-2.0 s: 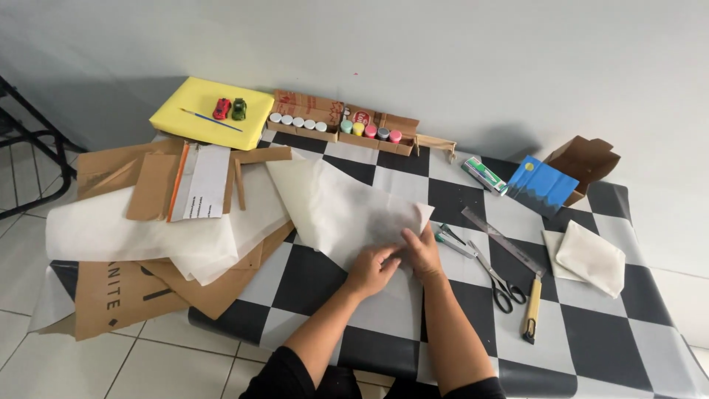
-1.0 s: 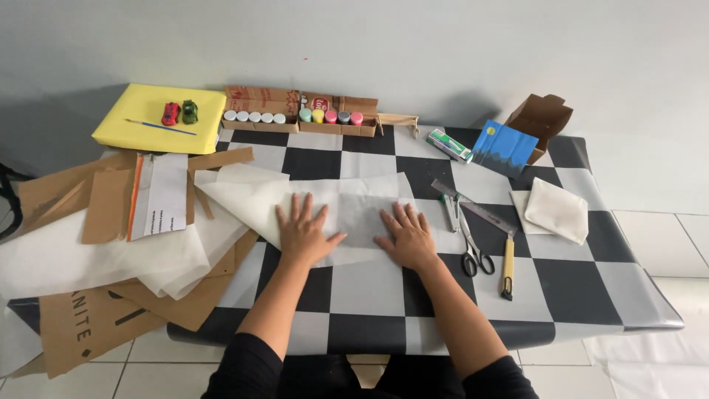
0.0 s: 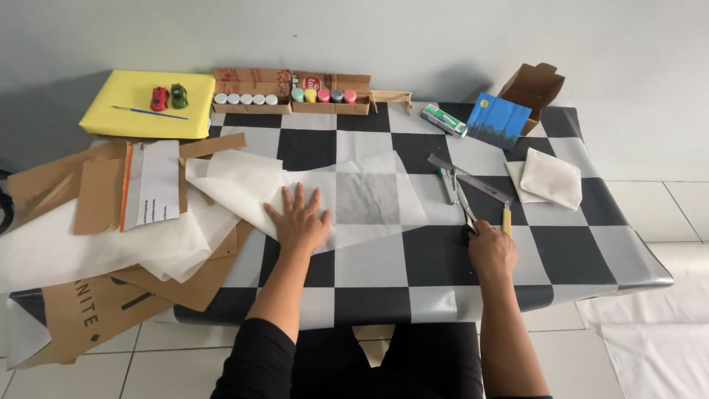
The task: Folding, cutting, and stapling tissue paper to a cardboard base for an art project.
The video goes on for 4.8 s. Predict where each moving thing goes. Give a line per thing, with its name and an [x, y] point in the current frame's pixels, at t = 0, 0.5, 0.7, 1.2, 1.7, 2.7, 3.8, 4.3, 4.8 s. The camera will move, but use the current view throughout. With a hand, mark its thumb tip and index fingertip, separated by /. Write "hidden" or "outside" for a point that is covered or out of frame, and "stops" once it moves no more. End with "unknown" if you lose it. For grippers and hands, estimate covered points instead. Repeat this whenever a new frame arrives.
black-handled scissors: [468, 213] [466, 242] [383, 262] [363, 264] [343, 281] [331, 257] [459, 236] [439, 236] [316, 272]
left hand: [328, 211]/[316, 192] [316, 208]/[311, 189] [317, 209]/[312, 191] [319, 208]/[315, 190] [317, 205]/[316, 190] [312, 193]/[314, 177] stops
right hand: [476, 238]/[474, 231] [460, 269]/[466, 251] [392, 288]/[392, 265] [378, 267]/[354, 278] [339, 286]/[337, 296] [328, 260]/[322, 266] [441, 253]/[447, 243] [435, 242]/[430, 244] [308, 278]/[310, 290]

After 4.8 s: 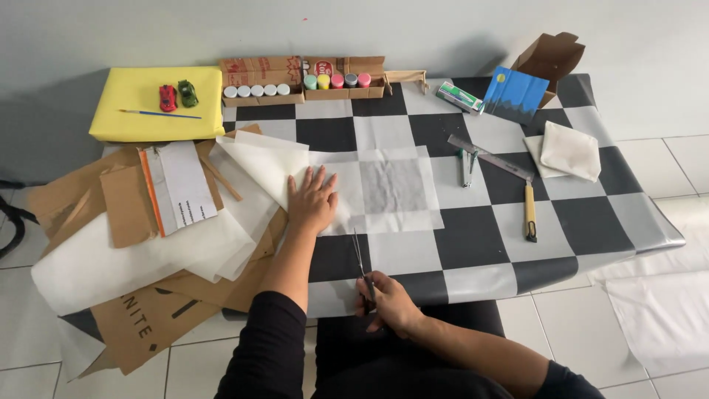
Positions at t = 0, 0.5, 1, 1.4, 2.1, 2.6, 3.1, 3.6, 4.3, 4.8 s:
black-handled scissors: [362, 273] [359, 258] [358, 255] [358, 255] [358, 255] [358, 256] [359, 254] [458, 222] [475, 216] [478, 216]
right hand: [356, 280]/[357, 289] [354, 264]/[351, 273] [349, 260]/[352, 270] [349, 260]/[353, 270] [349, 261]/[352, 270] [350, 261]/[352, 270] [350, 260]/[352, 268] [470, 244]/[465, 224] [482, 227]/[482, 219] [425, 213]/[433, 202]

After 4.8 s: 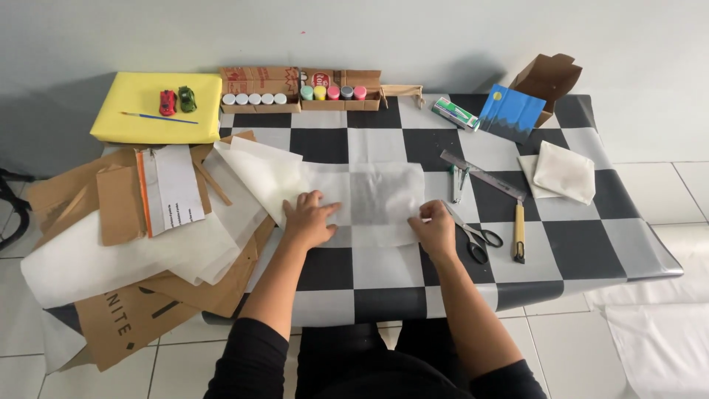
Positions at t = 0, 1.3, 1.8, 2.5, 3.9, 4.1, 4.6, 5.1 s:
white translucent tissue paper sheet: [330, 195] [299, 195] [298, 195] [318, 165] [339, 181] [329, 166] [329, 153] [304, 168]
left hand: [335, 227]/[337, 208] [294, 198]/[288, 194] [289, 203]/[282, 197] [309, 202]/[315, 219] [367, 127]/[369, 110] [381, 155]/[374, 171] [266, 164]/[284, 150] [235, 165]/[221, 202]
right hand: [413, 222]/[422, 211] [336, 228]/[335, 210] [345, 210]/[356, 200] [367, 184]/[367, 190] [390, 204]/[393, 212] [401, 186]/[400, 194] [422, 171]/[425, 183] [388, 192]/[390, 198]

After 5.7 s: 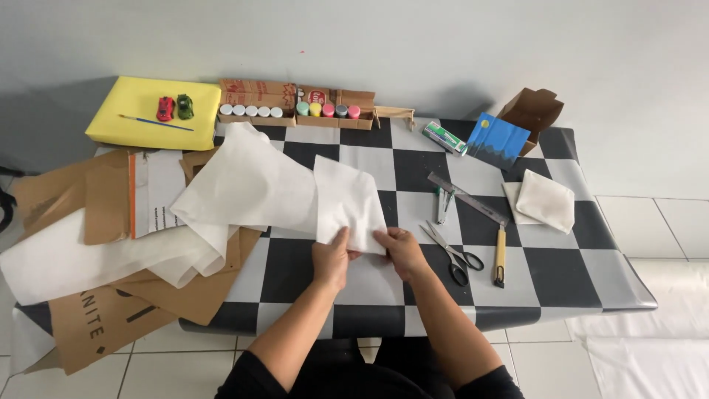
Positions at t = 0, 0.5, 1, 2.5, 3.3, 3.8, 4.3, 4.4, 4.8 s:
white translucent tissue paper sheet: [290, 194] [289, 197] [316, 173] [305, 207] [309, 198] stops
yellow utility knife: [500, 256] [500, 256] [500, 256] [500, 256] [500, 256] [495, 261] [490, 243] [486, 238] [470, 231]
left hand: [347, 222]/[344, 230] [335, 241]/[332, 249] [353, 227]/[353, 237] [358, 233]/[348, 200] [352, 245]/[346, 197] stops
right hand: [373, 231]/[374, 237] [373, 180]/[382, 178] [388, 211]/[396, 215] [402, 223]/[411, 213] [451, 223]/[457, 217] [494, 264]/[500, 259] [485, 250]/[485, 236] [484, 249]/[481, 230] [470, 240]/[468, 235]

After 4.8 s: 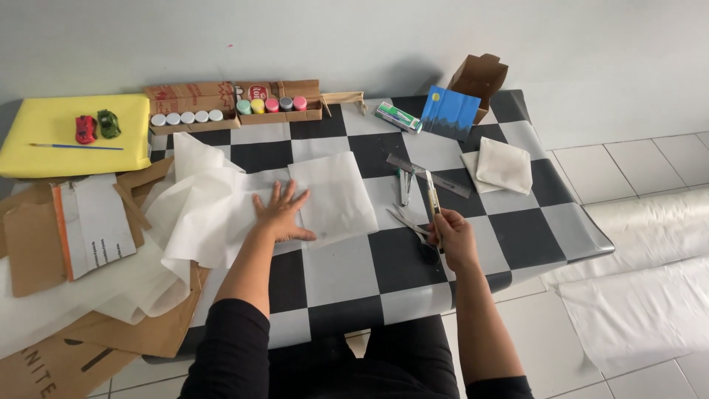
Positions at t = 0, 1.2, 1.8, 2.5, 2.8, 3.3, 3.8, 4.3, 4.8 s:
yellow utility knife: [434, 207] [385, 246] [390, 244] [388, 242] [387, 235] [387, 235] [388, 227] [383, 230] [383, 225]
right hand: [436, 216]/[434, 210] [393, 268]/[389, 247] [399, 267]/[395, 248] [399, 259]/[393, 244] [397, 253]/[393, 237] [399, 252]/[393, 239] [400, 242]/[396, 233] [392, 244]/[388, 231] [391, 238]/[386, 226]

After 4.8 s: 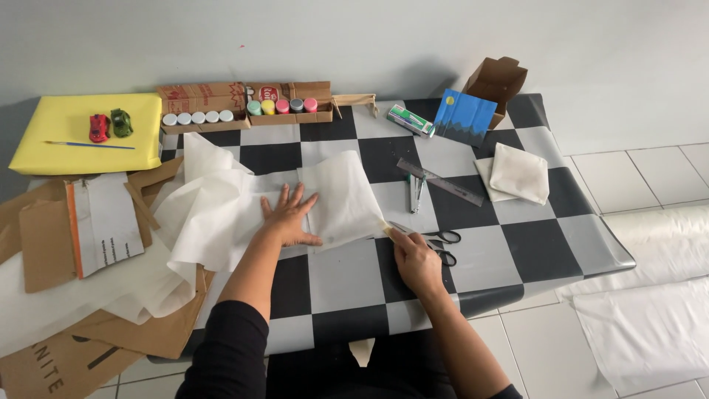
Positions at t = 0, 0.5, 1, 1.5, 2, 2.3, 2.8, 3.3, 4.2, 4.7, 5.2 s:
black-handled scissors: [422, 236] [422, 236] [422, 236] [422, 236] [431, 242] [432, 247] [406, 284] [408, 266] [365, 219] [353, 212] [363, 208]
yellow utility knife: [390, 233] [389, 233] [397, 231] [475, 216] [484, 220] stops
right hand: [398, 246]/[394, 233] [399, 249]/[395, 236] [410, 245]/[406, 238] [475, 236]/[472, 217] [445, 261]/[438, 246] [432, 263]/[436, 247] [405, 294]/[404, 281] [420, 266]/[404, 278] [383, 237]/[359, 230] [376, 230]/[357, 227] [388, 211]/[362, 221]

